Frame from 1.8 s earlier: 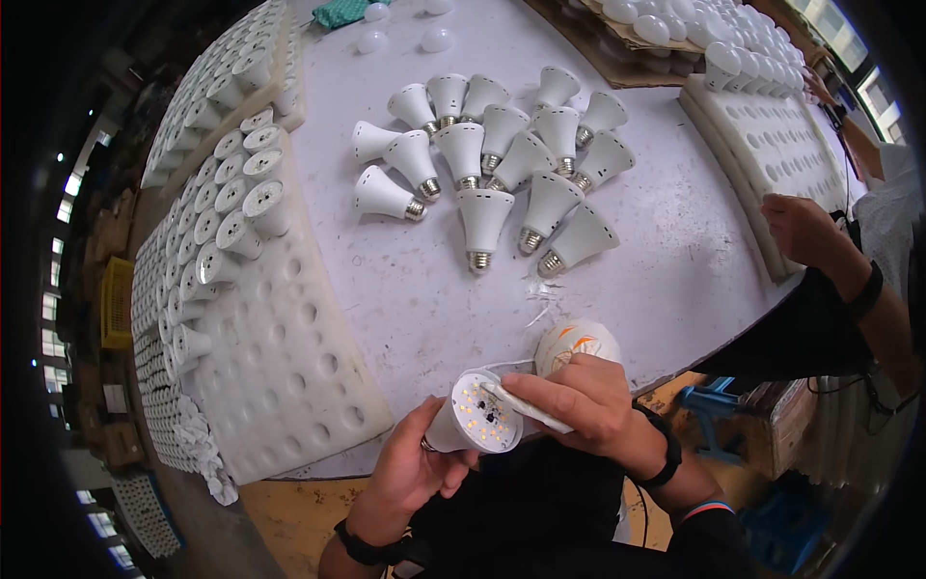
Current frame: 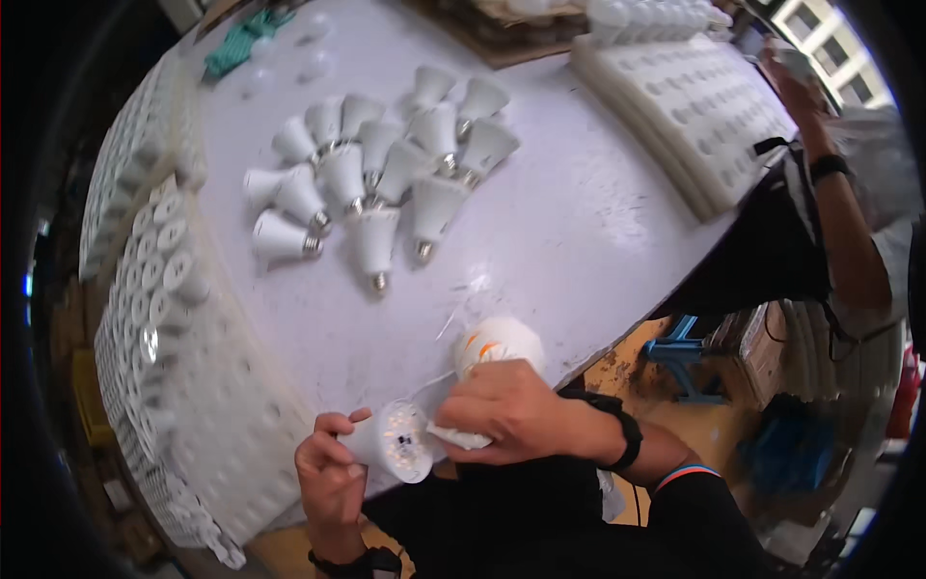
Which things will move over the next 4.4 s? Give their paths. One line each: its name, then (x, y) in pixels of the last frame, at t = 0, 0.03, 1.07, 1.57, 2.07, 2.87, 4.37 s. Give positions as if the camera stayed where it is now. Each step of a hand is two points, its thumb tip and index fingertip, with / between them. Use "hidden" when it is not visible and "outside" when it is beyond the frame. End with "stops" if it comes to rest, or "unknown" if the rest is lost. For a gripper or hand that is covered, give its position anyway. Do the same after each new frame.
white glue piping bag: (495, 365) (498, 361) (454, 362) (471, 367) (472, 352) (455, 379) (467, 371)
white LED bulb body: (388, 441) (379, 427) (481, 223) (481, 223) (481, 223) (481, 223) hidden
white LED bulb body: hidden hidden hidden hidden (163, 421) (371, 417) (382, 430)
left hand: (353, 468)/(343, 451) (344, 456)/(331, 432) (203, 392)/(203, 371) unknown
right hand: (454, 430)/(454, 415) (450, 429)/(451, 415) (444, 391)/(434, 329) (417, 411)/(397, 350) (459, 357)/(449, 312) (444, 396)/(424, 361) (456, 415)/(434, 394)

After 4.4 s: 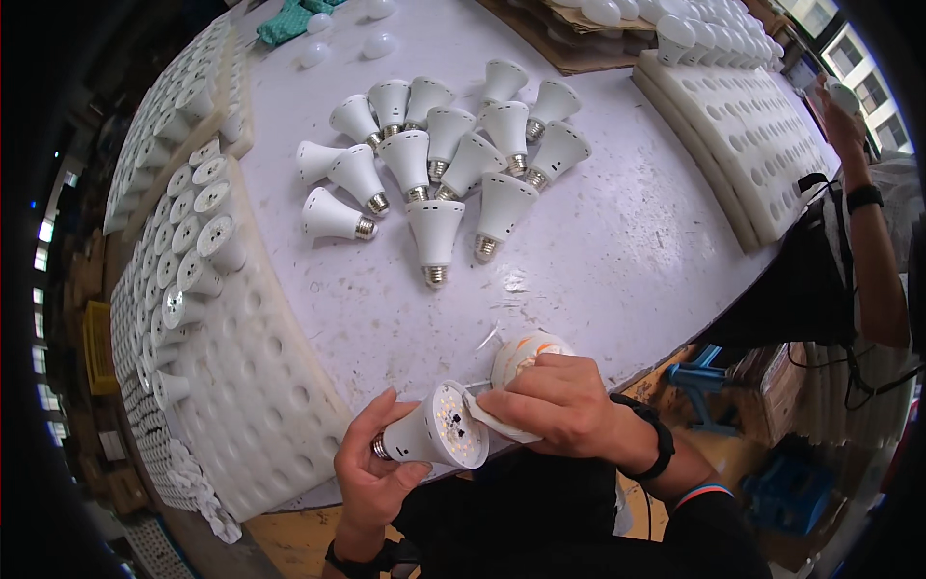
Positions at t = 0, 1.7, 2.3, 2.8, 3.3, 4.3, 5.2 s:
white glue piping bag: (524, 376) (533, 387) (523, 378) (527, 400) (519, 397) (533, 384) (549, 392)
white LED bulb body: (434, 430) (530, 243) (530, 243) (530, 243) (530, 243) hidden hidden
white LED bulb body: (171, 388) hidden hidden (404, 421) (442, 441) (438, 431) (450, 351)
left hand: (426, 462)/(390, 397) (171, 367)/(170, 364) (196, 411)/(192, 390) (355, 412)/(406, 413) (397, 415)/(445, 426) (395, 451)/(409, 413) (410, 383)/(419, 344)
right hand: (505, 420)/(489, 397) (506, 378)/(496, 339) (494, 380)/(482, 351) (501, 404)/(492, 376) (503, 416)/(476, 389) (508, 422)/(496, 405) (531, 422)/(529, 395)

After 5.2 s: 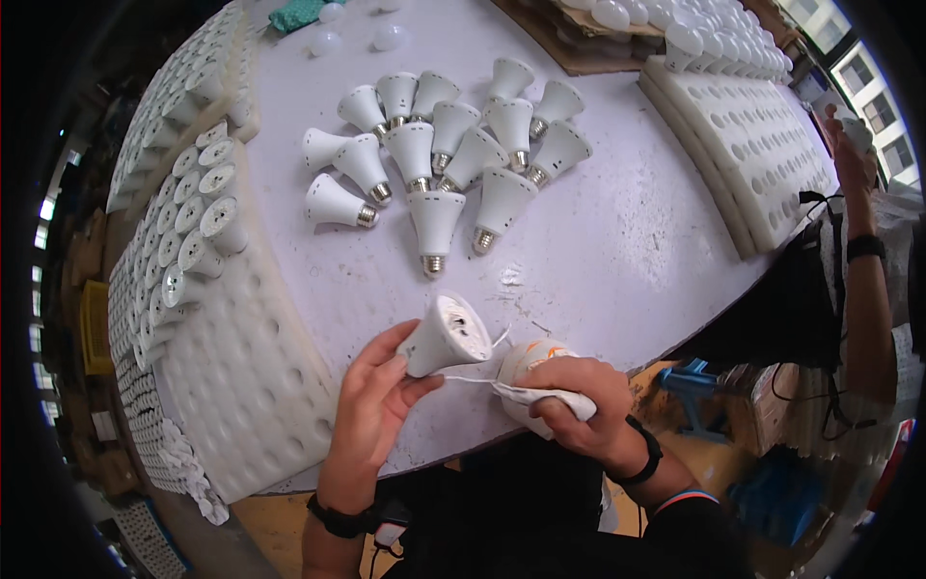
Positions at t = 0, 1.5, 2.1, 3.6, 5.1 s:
white glue piping bag: (538, 382) (524, 368) (528, 367) (540, 365) (522, 349)
white LED bulb body: (444, 337) (528, 231) (528, 231) hidden hidden
white LED bulb body: (198, 256) (339, 395) (440, 429) (425, 426) (532, 230)
left hand: (404, 369)/(414, 331) (296, 388)/(355, 380) (387, 403)/(437, 420) (391, 459)/(388, 445) (248, 225)/(243, 227)
right hand: (519, 412)/(519, 384) (496, 392)/(491, 363) (496, 411)/(471, 378) (489, 437)/(499, 413) (498, 346)/(500, 310)

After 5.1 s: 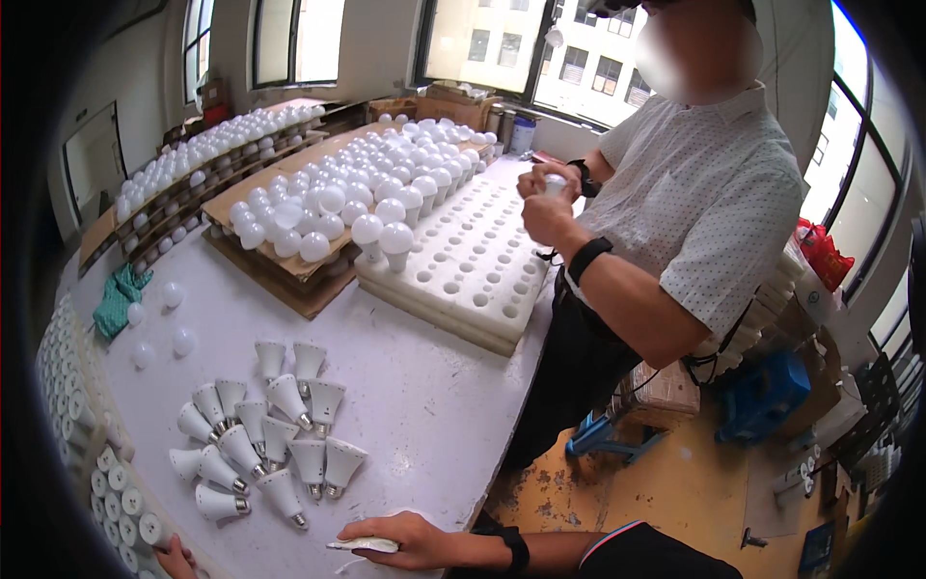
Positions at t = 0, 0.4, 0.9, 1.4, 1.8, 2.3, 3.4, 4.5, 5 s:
white glue piping bag: (376, 547) (380, 528) (388, 540) (390, 545) (396, 548) (394, 544) (383, 548) (393, 544) (394, 551)
white LED bulb body: (155, 531) (154, 542) (153, 556) (153, 569) (153, 574) outside outside outside (316, 538)
left hand: (168, 532)/(165, 534) (182, 541)/(178, 544) (169, 564)/(170, 562) (165, 569)/(167, 562) (159, 576)/(161, 561) outside outside outside (323, 556)/(332, 539)
right hand: (362, 553)/(343, 534) (363, 533)/(345, 515) (364, 537)/(347, 520) (365, 542)/(350, 528) (366, 546)/(351, 532) (364, 553)/(348, 535) (400, 578)/(356, 570) outside outside/(394, 577)

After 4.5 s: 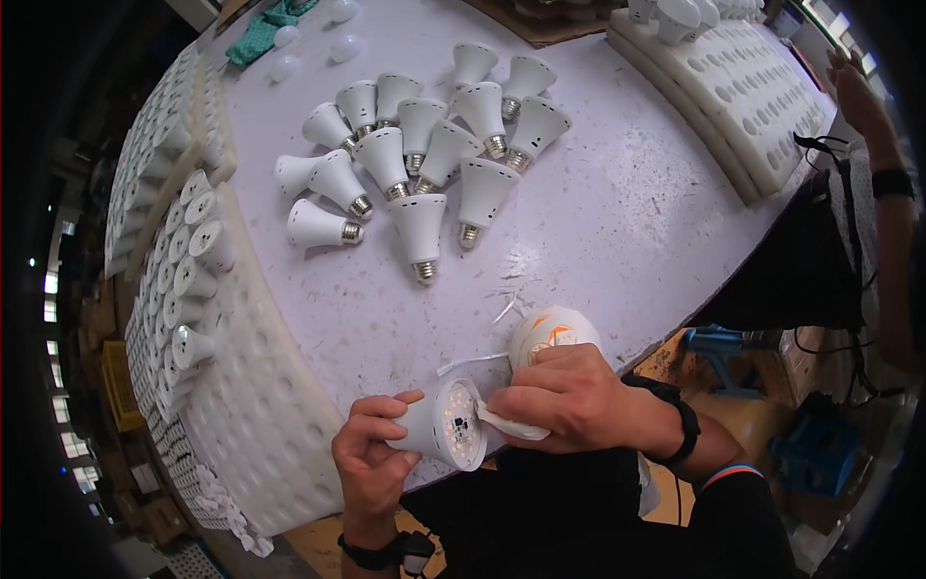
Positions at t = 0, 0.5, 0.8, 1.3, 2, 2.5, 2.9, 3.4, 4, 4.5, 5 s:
white glue piping bag: (547, 353) (555, 368) (546, 376) (535, 372) (531, 364) (540, 357) (542, 354) (546, 350) (546, 352) (573, 359) (550, 364)
white LED bulb body: (441, 426) (463, 310) (486, 262) (486, 262) hidden hidden hidden hidden hidden hidden hidden
white LED bulb body: (191, 346) (191, 346) (191, 346) (189, 346) (391, 420) (459, 438) (460, 435) (441, 419) (444, 431) (526, 288) (540, 218)
left hand: (415, 456)/(395, 435) (435, 331)/(456, 309) (481, 311)/(478, 271) (206, 343)/(195, 340) (330, 419)/(388, 411) (403, 414)/(453, 426) (401, 416)/(450, 418) (386, 437)/(402, 407) (407, 462)/(394, 446) (474, 293)/(489, 275) (319, 349)/(326, 322)
right hand: (508, 423)/(501, 404) (542, 438)/(532, 408) (577, 427)/(561, 366) (526, 387)/(513, 364) (508, 395)/(491, 368) (519, 411)/(479, 386) (517, 412)/(486, 385) (515, 407)/(494, 386) (502, 428)/(504, 411) (536, 395)/(519, 371) (507, 369)/(511, 294)

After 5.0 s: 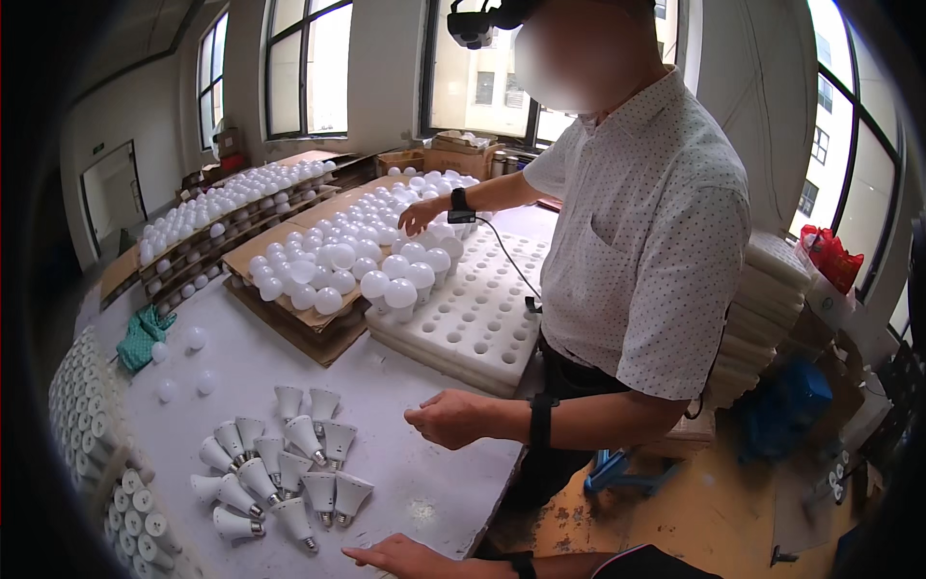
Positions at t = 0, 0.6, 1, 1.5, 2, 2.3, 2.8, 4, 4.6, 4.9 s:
white glue piping bag: (397, 569) (393, 578) outside outside outside outside outside (378, 577) outside outside
white LED bulb body: hidden hidden hidden outside outside outside outside outside (341, 518) (341, 518)
right hand: outside/(354, 540) (384, 563)/(373, 543) (375, 576)/(354, 557) outside/(334, 574) outside outside outside outside outside/(381, 571) outside/(376, 572)

